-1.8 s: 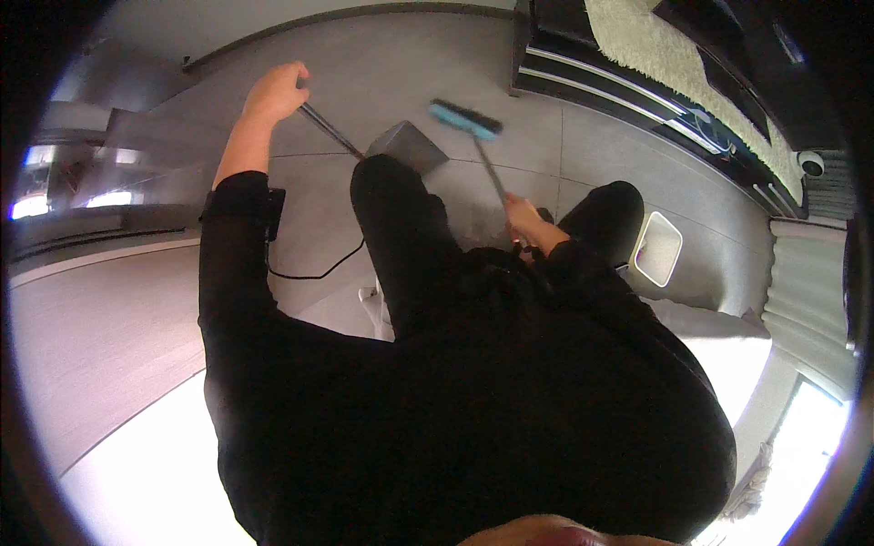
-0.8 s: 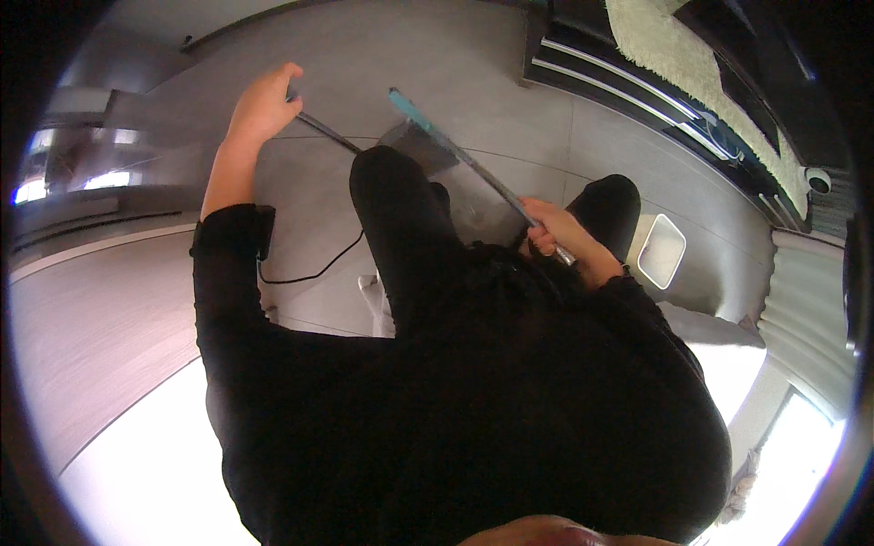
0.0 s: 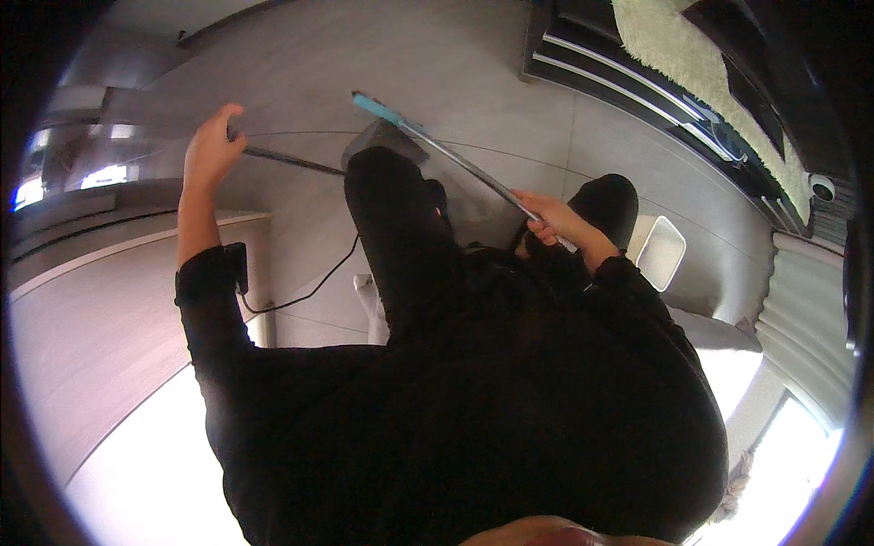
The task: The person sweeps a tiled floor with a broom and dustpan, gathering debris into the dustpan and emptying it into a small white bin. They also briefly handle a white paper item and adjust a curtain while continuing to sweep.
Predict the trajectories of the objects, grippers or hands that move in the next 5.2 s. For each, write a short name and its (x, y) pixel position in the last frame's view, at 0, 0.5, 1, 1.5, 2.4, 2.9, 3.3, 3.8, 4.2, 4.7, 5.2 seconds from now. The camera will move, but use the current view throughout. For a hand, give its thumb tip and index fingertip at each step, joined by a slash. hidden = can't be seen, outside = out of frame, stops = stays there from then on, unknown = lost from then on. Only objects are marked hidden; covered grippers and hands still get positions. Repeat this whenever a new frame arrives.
broom with blue head and metal handle: (391, 116) (493, 54) (487, 87) (379, 133) (432, 61) (455, 15) outside outside outside outside outside
grey long-handled dustpan: (382, 142) (385, 137) (378, 143) (380, 153) (338, 170) (332, 97) (358, 11) outside outside outside outside
left hand: (239, 135)/(236, 112) (240, 143)/(239, 117) (237, 140)/(236, 115) (238, 155)/(235, 131) (218, 184)/(211, 161) (213, 129)/(208, 117) (254, 18)/(251, 15) (294, 13)/(285, 19) (303, 44)/(297, 52) (228, 11)/(231, 15) outside
right hand: (525, 201)/(510, 196) (510, 134)/(508, 126) (542, 199)/(541, 186) (504, 221)/(493, 212) (525, 177)/(520, 164) (521, 138)/(523, 133) (497, 114)/(504, 112) (498, 108)/(505, 108) (531, 53)/(538, 60) outside (379, 14)/(380, 29)

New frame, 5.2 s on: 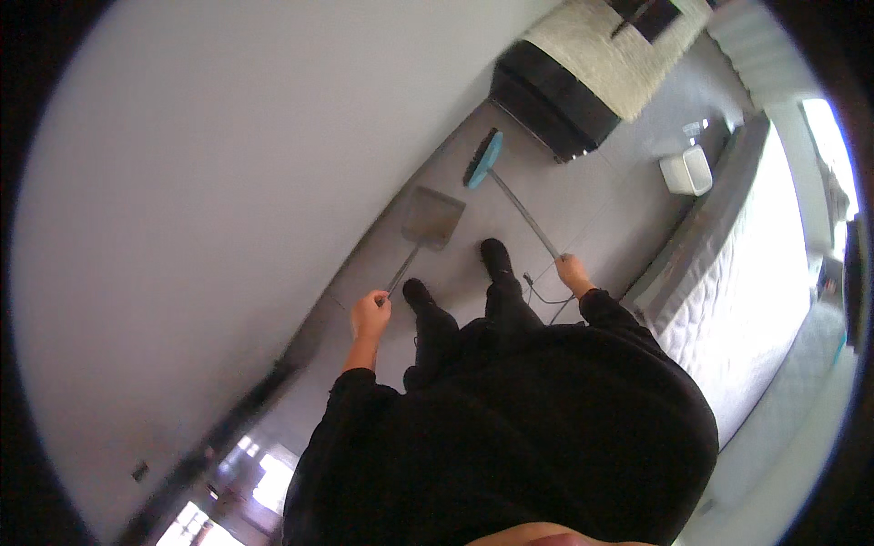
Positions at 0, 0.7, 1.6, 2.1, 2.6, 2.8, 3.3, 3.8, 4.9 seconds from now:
broom with blue head and metal handle: (485, 161) (502, 149) (512, 157) (511, 155) (526, 162) (514, 158) (519, 160) (525, 144) (525, 163)
grey long-handled dustpan: (432, 220) (446, 208) (435, 207) (435, 205) (465, 171) (468, 173) (474, 169) (474, 176) (470, 178)
left hand: (385, 300)/(383, 296) (354, 257)/(354, 255) (302, 272)/(298, 268) (302, 262)/(297, 259) (318, 242)/(316, 239) (316, 240)/(315, 241) (326, 235)/(324, 235) (332, 233)/(333, 234) (335, 235)/(337, 235)
right hand: (557, 258)/(559, 262) (493, 261)/(493, 267) (488, 184)/(486, 189) (495, 184)/(492, 188) (488, 219)/(485, 223) (505, 193)/(504, 198) (497, 203)/(495, 207) (481, 230)/(478, 233) (491, 255)/(486, 261)

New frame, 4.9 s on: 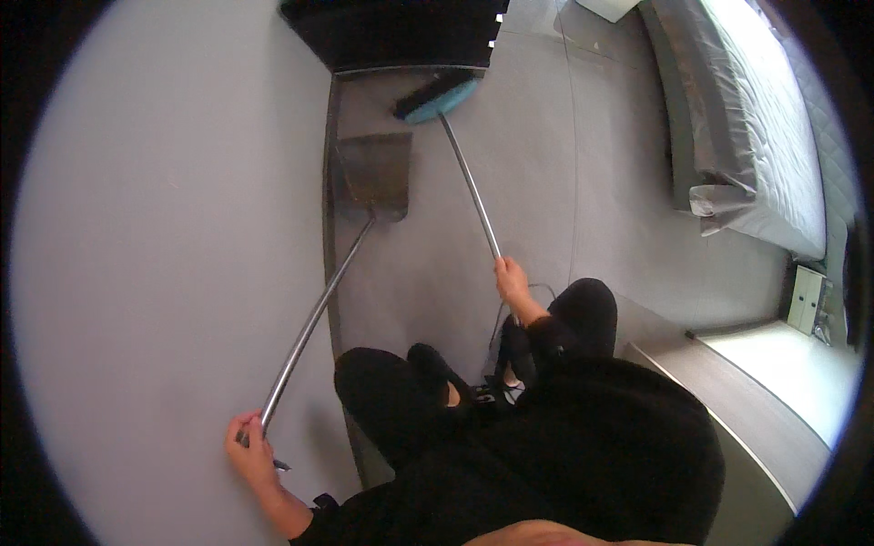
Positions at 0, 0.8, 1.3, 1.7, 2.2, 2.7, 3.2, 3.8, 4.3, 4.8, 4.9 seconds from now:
broom with blue head and metal handle: (438, 102) (532, 108) (539, 109) (389, 80) (462, 68) (517, 78) (572, 8) (544, 4) (649, 29) (600, 70) (593, 58)
grey long-handled dustpan: (373, 176) (391, 307) (434, 186) (368, 168) (407, 214) (509, 186) (578, 83) (596, 46) (593, 57) stops
left hand: (252, 420)/(256, 417) (244, 508)/(247, 505) (231, 494)/(236, 490) (271, 521)/(273, 516) outside (502, 534)/(495, 530) (594, 353)/(569, 348) (617, 174)/(595, 176) (586, 182)/(567, 182) (596, 179)/(578, 181) (601, 184)/(582, 185)
right hand: (495, 253)/(495, 264) (638, 214)/(645, 221) (675, 186)/(682, 192) (607, 163)/(606, 163) (621, 155)/(619, 161) (679, 138)/(675, 139) (720, 117)/(708, 109) (665, 89)/(650, 74) (720, 137)/(714, 129) (689, 195)/(678, 188) (705, 185)/(692, 180)

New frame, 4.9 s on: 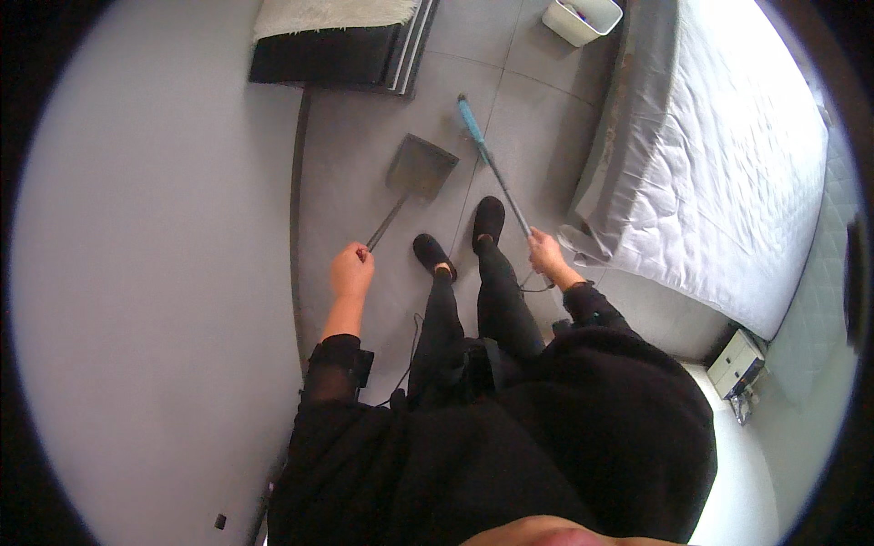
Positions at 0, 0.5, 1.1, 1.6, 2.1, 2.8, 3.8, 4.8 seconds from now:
broom with blue head and metal handle: (474, 131) (438, 153) (462, 122) (438, 152) (372, 242) (560, 19) hidden hidden
grey long-handled dustpan: (421, 168) (412, 175) (390, 212) (376, 226) (352, 267) (423, 198) outside outside
left hand: (366, 254)/(363, 251) (379, 254)/(375, 252) (347, 301)/(345, 298) (338, 316)/(337, 313) (328, 332)/(326, 329) (342, 260)/(339, 255) (474, 4)/(471, 3) outside
right hand: (528, 238)/(529, 229) (500, 233)/(503, 224) (504, 220)/(508, 207) (505, 245)/(506, 237) (448, 288)/(450, 282) (624, 301)/(631, 275) (753, 172)/(745, 162) (753, 47)/(747, 42)

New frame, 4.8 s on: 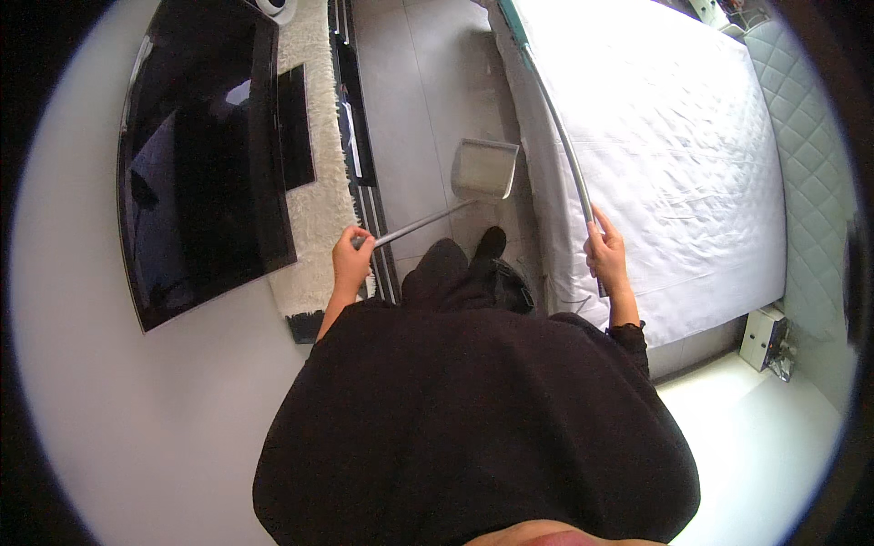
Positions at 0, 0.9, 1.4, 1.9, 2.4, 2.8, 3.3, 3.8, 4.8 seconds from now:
broom with blue head and metal handle: (520, 34) outside outside outside outside outside outside outside outside
grey long-handled dustpan: (483, 171) (390, 48) (357, 4) outside outside outside outside outside outside
left hand: (371, 236)/(368, 237) (310, 115)/(310, 119) (284, 76)/(284, 80) (296, 23)/(296, 26) outside outside outside outside outside
right hand: (589, 225)/(589, 207) (547, 60)/(553, 59) outside outside outside outside outside outside outside

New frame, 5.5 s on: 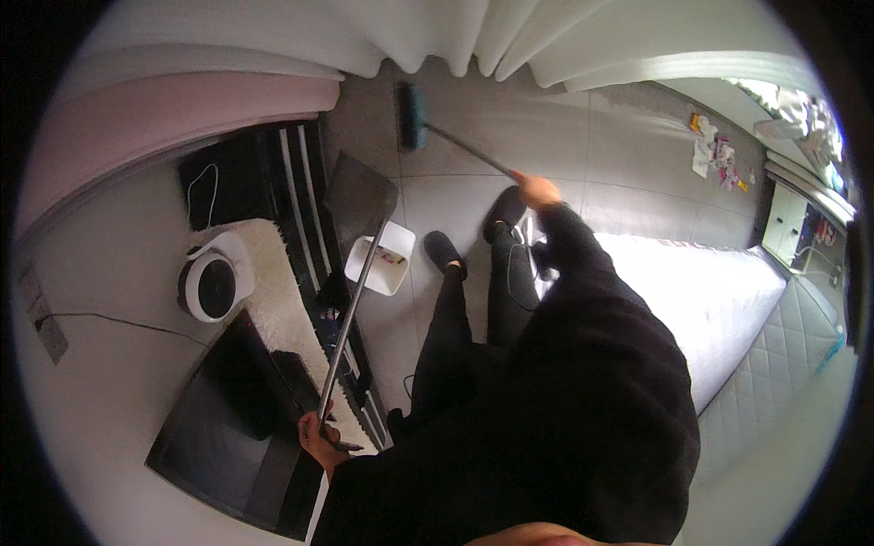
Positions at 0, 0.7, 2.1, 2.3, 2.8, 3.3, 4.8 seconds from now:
broom with blue head and metal handle: (412, 119) (558, 131) (704, 156) (744, 190) (777, 230) (767, 201) (745, 160)
grey long-handled dustpan: (361, 195) (470, 153) (687, 154) (721, 173) (757, 181) (755, 179) (762, 171)
pile of paper scraps and wrappers: (716, 153) (716, 153) (716, 153) (716, 153) (716, 153) (716, 153) (688, 133)
left hand: (310, 414)/(311, 415) (325, 328)/(327, 329) (656, 149)/(650, 146) (705, 160)/(700, 155) (750, 166)/(747, 161) (765, 174)/(762, 171) (754, 175)/(752, 171)
right hand: (526, 186)/(513, 173) (619, 246)/(617, 242) (685, 266)/(681, 271) (708, 273)/(704, 277) (750, 264)/(748, 263) (743, 234)/(745, 230) (734, 223)/(732, 215)

